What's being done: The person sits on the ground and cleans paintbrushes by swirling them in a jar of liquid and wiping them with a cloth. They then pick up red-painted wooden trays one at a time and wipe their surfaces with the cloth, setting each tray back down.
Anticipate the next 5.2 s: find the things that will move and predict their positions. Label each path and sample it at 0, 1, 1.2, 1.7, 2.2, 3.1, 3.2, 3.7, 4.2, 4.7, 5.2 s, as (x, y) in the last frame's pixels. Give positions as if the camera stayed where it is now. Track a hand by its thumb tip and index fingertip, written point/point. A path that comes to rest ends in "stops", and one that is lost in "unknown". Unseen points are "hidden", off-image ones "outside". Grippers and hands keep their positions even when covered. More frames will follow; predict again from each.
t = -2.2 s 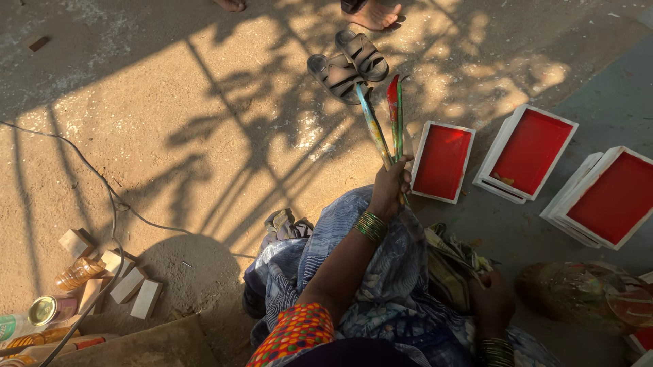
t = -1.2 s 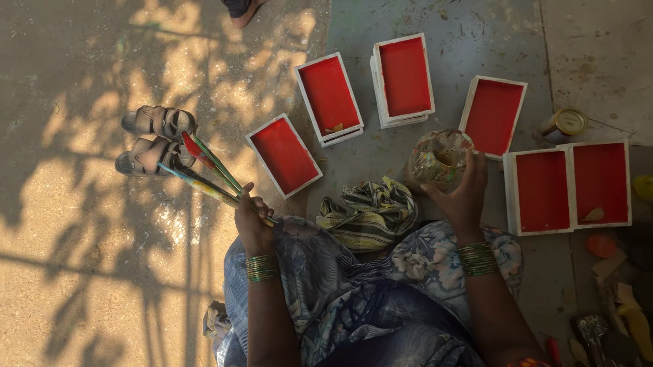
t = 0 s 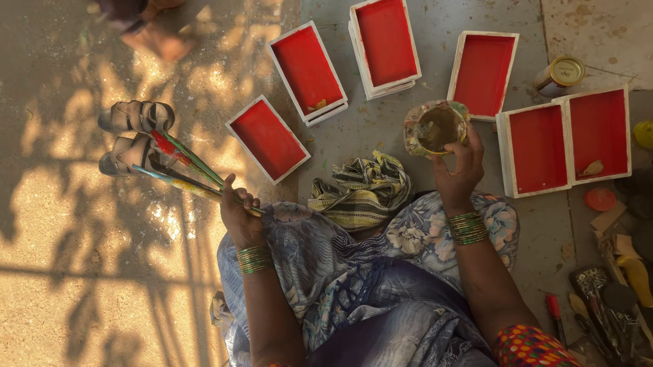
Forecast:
red and green paintbrush bunch: (199, 165) (203, 163) (209, 160) (210, 158) (215, 155) (261, 143) (270, 135) (296, 144) (294, 117) (374, 120) (395, 128)
thick blue-tipped paintbrush: (192, 187) (193, 182) (195, 181) (198, 178) (205, 176) (249, 155) (259, 150) (289, 153) (278, 137) (352, 128) (375, 139)
thin black-tipped paintbrush: (194, 180) (198, 179) (200, 176) (203, 174) (210, 171) hidden hidden hidden (282, 132) (306, 141) (332, 150)
small green leaf: hidden hidden hidden hidden hidden (297, 70) (283, 97) (216, 217) stops
left hand: (226, 183)/(233, 175) (227, 182)/(236, 175) (230, 181)/(239, 175) (233, 179)/(242, 172) (239, 176)/(248, 169) (280, 155)/(288, 149) (290, 149)/(299, 145) (303, 145)/(313, 143) (312, 154)/(325, 147) (383, 161)/(388, 169) (397, 179)/(401, 179)
right hand: (430, 154)/(449, 145) (432, 151)/(453, 138) (431, 149)/(451, 130) (445, 121)/(443, 118) (446, 108)/(442, 106) (293, 71)/(283, 77) (241, 88)/(228, 93) (153, 155)/(153, 154) (350, 150)/(348, 142) (392, 159)/(377, 154) (395, 176)/(384, 171)

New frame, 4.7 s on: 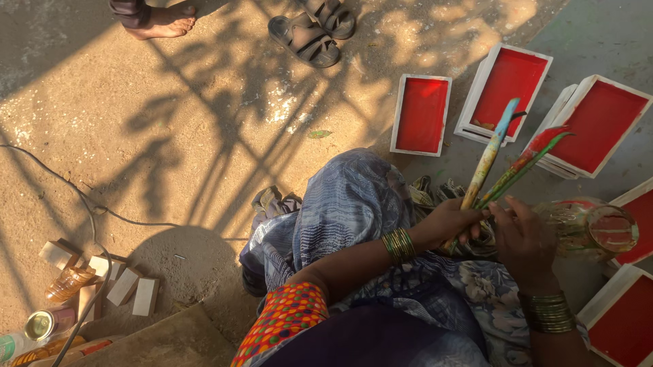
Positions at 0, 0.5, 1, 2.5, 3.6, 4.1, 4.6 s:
red and green paintbrush bunch: (510, 175) (531, 197) (515, 191) (621, 230) (582, 229) hidden hidden
thick blue-tipped paintbrush: (485, 165) (498, 190) (464, 185) (438, 176) (454, 186) (507, 231) (467, 192)
thin black-tipped paintbrush: (443, 142) (458, 167) (475, 194) (449, 177) (464, 188) (515, 251) outside
left hand: (484, 212)/(480, 221) (485, 235)/(484, 238) (468, 239)/(474, 245) (450, 229)/(459, 217) (455, 240)/(465, 228) (492, 277)/(484, 285) (471, 241)/(476, 250)
right hand: (499, 217)/(494, 203) (493, 232)/(491, 220) (477, 241)/(480, 231) (604, 225)/(616, 230) (584, 235)/(585, 222) (511, 271)/(514, 252) outside

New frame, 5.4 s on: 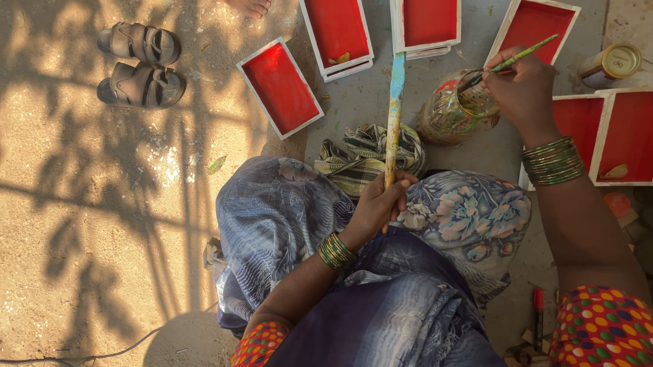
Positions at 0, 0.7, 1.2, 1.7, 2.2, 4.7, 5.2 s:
thick blue-tipped paintbrush: (393, 141) (403, 138) (405, 140) (421, 143) (524, 146) hidden hidden
thin black-tipped paintbrush: (507, 63) (491, 65) (483, 87) (484, 70) hidden hidden hidden
paint-stained glass jar: (458, 107) (458, 107) (458, 107) (458, 107) (458, 107) hidden outside
left hand: (405, 181)/(413, 181) (413, 179)/(420, 180) (414, 183)/(420, 183) (425, 189)/(434, 186) (447, 196)/(459, 197) (354, 190)/(350, 189) (356, 192)/(357, 182)
right hand: (487, 71)/(492, 64) (477, 77)/(491, 65) (474, 92)/(472, 85) (497, 92)/(498, 82) (502, 141)/(517, 128) unknown

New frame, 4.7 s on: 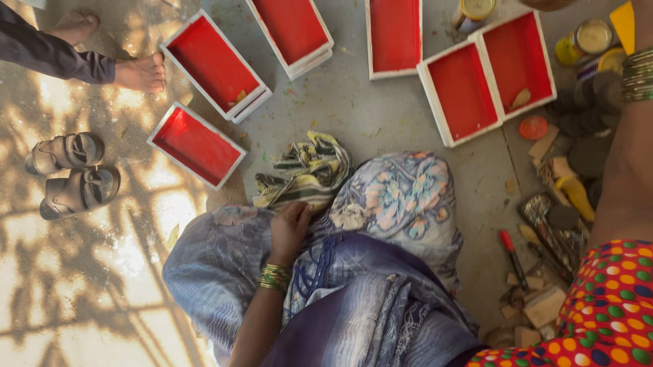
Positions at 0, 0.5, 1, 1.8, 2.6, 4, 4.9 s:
yellow and black striped cloth: (304, 173) (302, 177) (310, 171) (330, 171) (333, 176) (308, 167) (314, 162)
yellow-green paintbrush with white bristles: hidden (116, 46) (116, 46) (311, 114) (312, 88) (367, 118) (358, 162)
left hand: (309, 206)/(306, 207) (315, 207)/(313, 197) (325, 193)/(319, 198) (354, 199)/(347, 198) (355, 203)/(346, 196) (270, 172)/(269, 155) (287, 165)/(287, 154)

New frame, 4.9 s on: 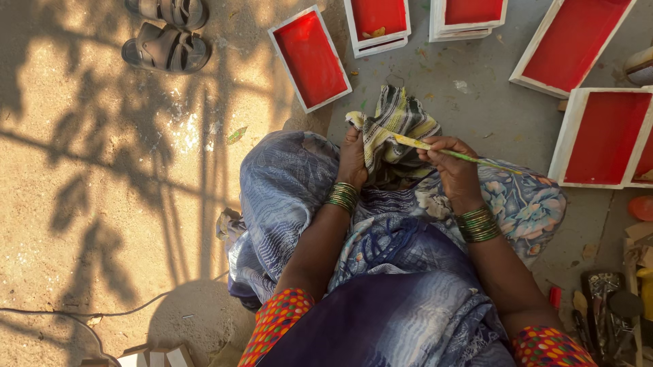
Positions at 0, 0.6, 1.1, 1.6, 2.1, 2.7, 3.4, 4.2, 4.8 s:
yellow-green paintbrush with white bristles: (452, 154) (448, 148) (453, 153) (438, 153) (444, 151) (446, 147) (440, 148) (434, 154) (456, 138)
left hand: (366, 125)/(371, 114) (370, 130)/(376, 118) (367, 129)/(376, 121) (361, 127)/(376, 122) (367, 127)/(371, 116) (372, 129)/(377, 121) (373, 126)/(380, 125) (380, 134)/(384, 128) (379, 134)/(393, 135)
right hand: (434, 150)/(434, 146) (431, 146)/(433, 142) (424, 149)/(426, 142) (416, 155)/(420, 150) (422, 148)/(421, 141) (429, 143)/(425, 139) (427, 151)/(431, 145) (420, 156)/(424, 148) (448, 137)/(456, 131)

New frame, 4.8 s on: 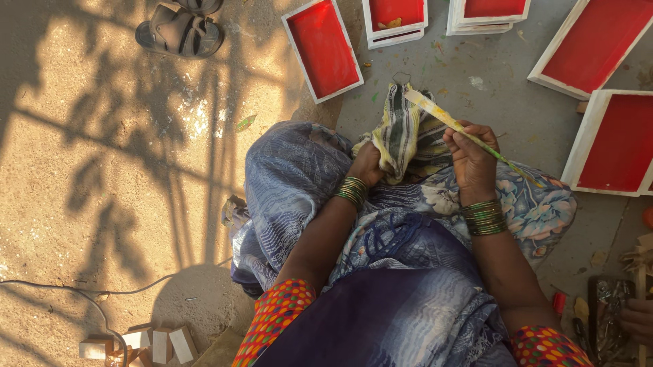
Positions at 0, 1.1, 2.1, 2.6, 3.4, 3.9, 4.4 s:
yellow-green paintbrush with white bristles: (467, 136) (429, 165) (475, 146) (468, 150) (468, 144) (463, 148) hidden
left hand: (389, 129)/(403, 131) (385, 131)/(388, 120) (379, 126)/(387, 118) (388, 131)/(392, 127) (385, 129)/(392, 125) (377, 129)/(385, 127) (365, 121)/(385, 114)
right hand: (459, 134)/(468, 129) (419, 146)/(425, 131) (462, 139)/(459, 135) (449, 144)/(449, 139) (446, 141)/(447, 136) (437, 145)/(439, 140) (633, 202)/(638, 202)

